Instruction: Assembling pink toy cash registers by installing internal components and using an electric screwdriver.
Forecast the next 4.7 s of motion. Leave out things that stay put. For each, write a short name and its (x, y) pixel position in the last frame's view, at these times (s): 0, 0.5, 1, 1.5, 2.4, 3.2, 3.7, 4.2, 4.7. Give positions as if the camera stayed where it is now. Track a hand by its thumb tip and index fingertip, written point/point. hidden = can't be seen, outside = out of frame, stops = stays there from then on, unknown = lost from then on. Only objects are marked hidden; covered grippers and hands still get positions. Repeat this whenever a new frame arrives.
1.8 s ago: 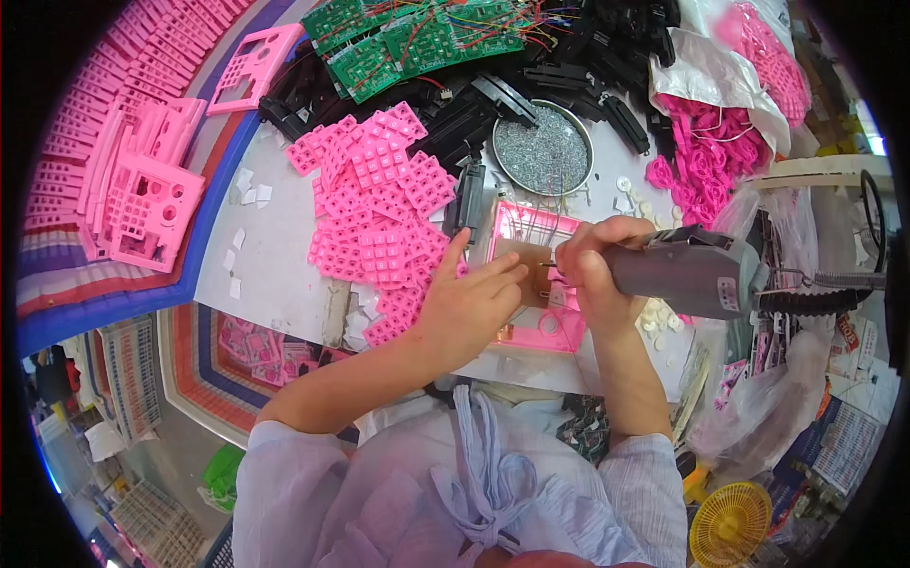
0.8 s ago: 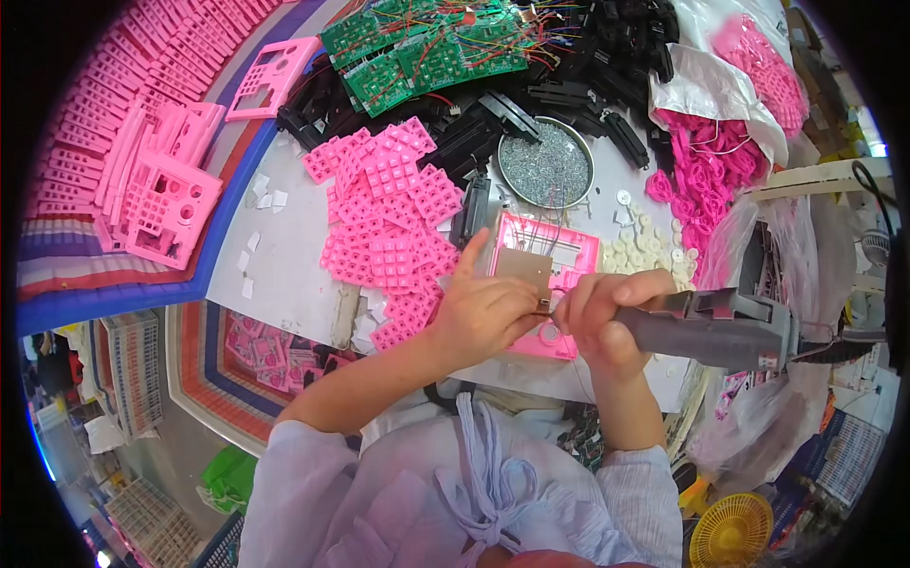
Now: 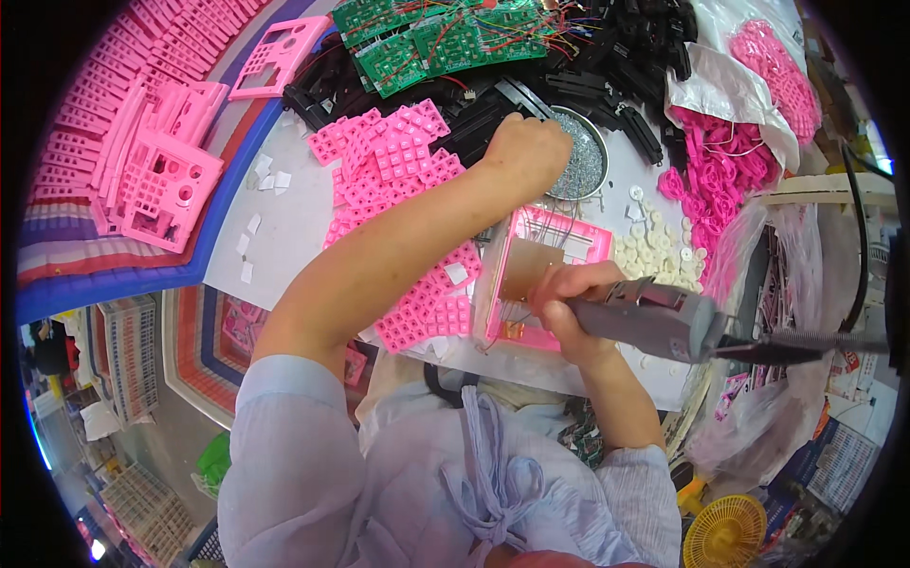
grey electric screwdriver: (647, 318) (710, 334) (701, 328) (659, 251) (756, 200) stops
left hand: (553, 155)/(552, 155) (520, 308)/(521, 299) (517, 308)/(516, 303) (513, 324)/(510, 305) (468, 334)/(474, 303) (509, 322)/(508, 306) (504, 311)/(503, 305) (520, 319)/(520, 316) (516, 308)/(513, 307)
right hand: (539, 306)/(563, 283) (593, 329)/(623, 284) (584, 328)/(610, 284) (545, 241)/(569, 216) (586, 281)/(609, 228) (538, 304)/(548, 299) (533, 309)/(543, 302) (531, 324)/(536, 306) (530, 326)/(535, 320)

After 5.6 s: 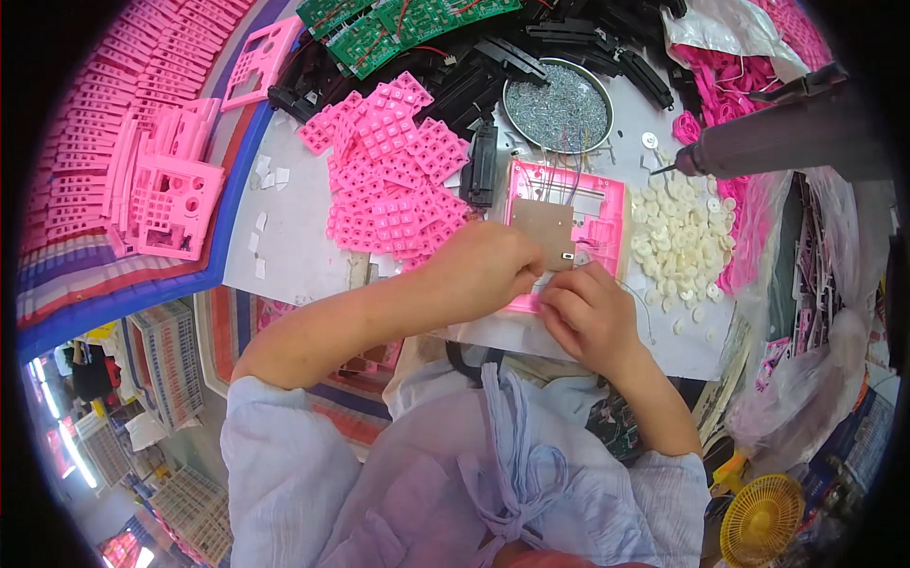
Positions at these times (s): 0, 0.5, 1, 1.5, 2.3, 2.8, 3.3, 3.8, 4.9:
thin pale wire: (545, 281) (540, 282) (520, 278) (498, 264) (551, 284) (611, 282) (608, 284) (581, 307) (555, 286)
left hand: (526, 278)/(522, 270) (525, 284)/(527, 280) (485, 272)/(500, 231) (486, 235)/(495, 235) (549, 304)/(567, 257) (583, 289)/(582, 281) (587, 274)/(598, 257) (549, 334)/(577, 317) (539, 204)/(537, 195)
right hand: (548, 308)/(549, 299) (538, 312)/(533, 293) (535, 316)/(530, 285) (534, 325)/(522, 281) (575, 309)/(569, 285) (603, 324)/(603, 316) (602, 340)/(601, 329) (596, 322)/(594, 312) (572, 199)/(576, 199)

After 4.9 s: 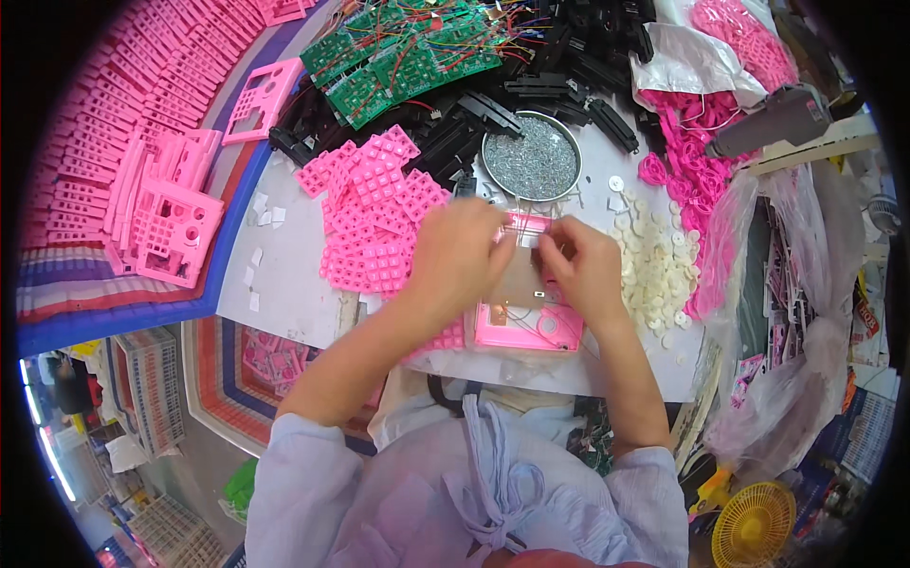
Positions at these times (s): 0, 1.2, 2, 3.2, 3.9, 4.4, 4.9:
left hand: (515, 247)/(513, 239) (540, 248)/(538, 242) (538, 254)/(539, 249) (536, 244)/(537, 237) (498, 203)/(469, 205) (503, 215)/(496, 205) (516, 237)/(514, 228)
right hand: (545, 242)/(548, 242) (550, 281)/(556, 280) (562, 286)/(563, 272) (559, 283)/(552, 259) (563, 296)/(550, 267) (526, 221)/(530, 210) (540, 239)/(537, 223)

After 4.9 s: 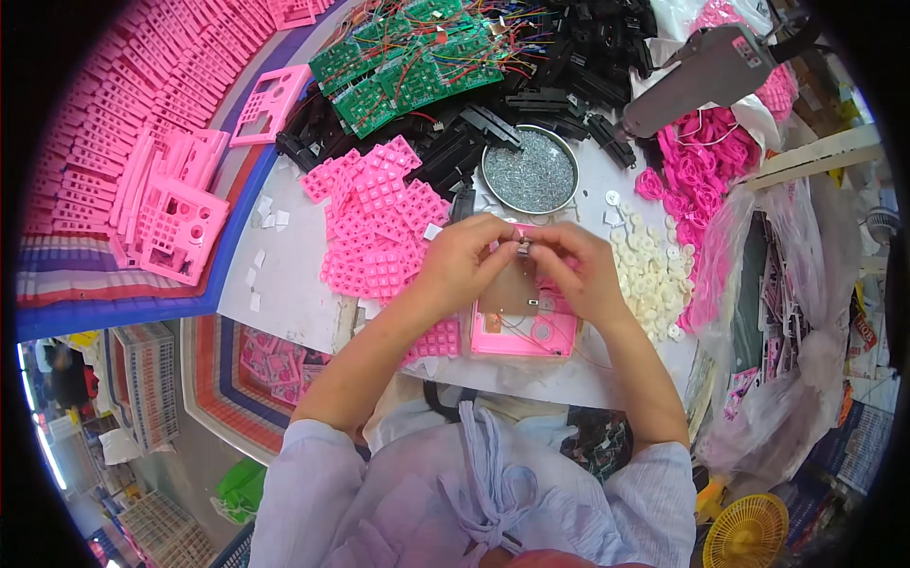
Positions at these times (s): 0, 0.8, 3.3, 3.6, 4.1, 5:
long black plastic part: (610, 141) (610, 141) (518, 281) (512, 287) (511, 292) (520, 279)
left hand: (511, 249)/(510, 240) (522, 258)/(522, 240) (501, 287)/(501, 271) (509, 274)/(501, 267) (510, 272)/(502, 265) (491, 225)/(492, 217)
right hand: (535, 251)/(532, 236) (540, 260)/(541, 247) (544, 302)/(527, 275) (543, 302)/(526, 277) (540, 309)/(531, 273) (591, 292)/(614, 253)

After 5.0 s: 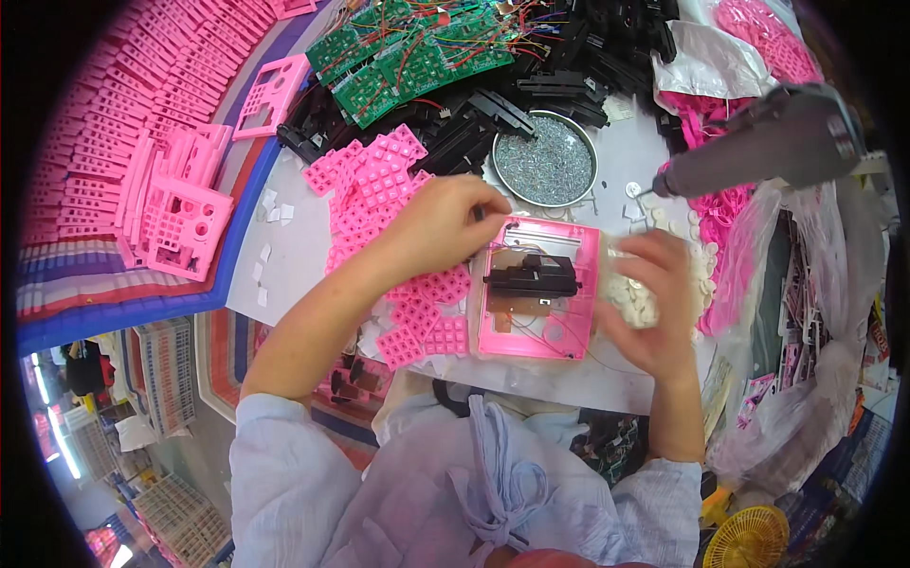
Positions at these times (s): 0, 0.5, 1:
left hand: (501, 219)/(502, 210) (516, 259)/(509, 249) (517, 259)/(512, 255)
right hand: (606, 295)/(631, 256) (552, 289)/(552, 252) (551, 291)/(544, 257)

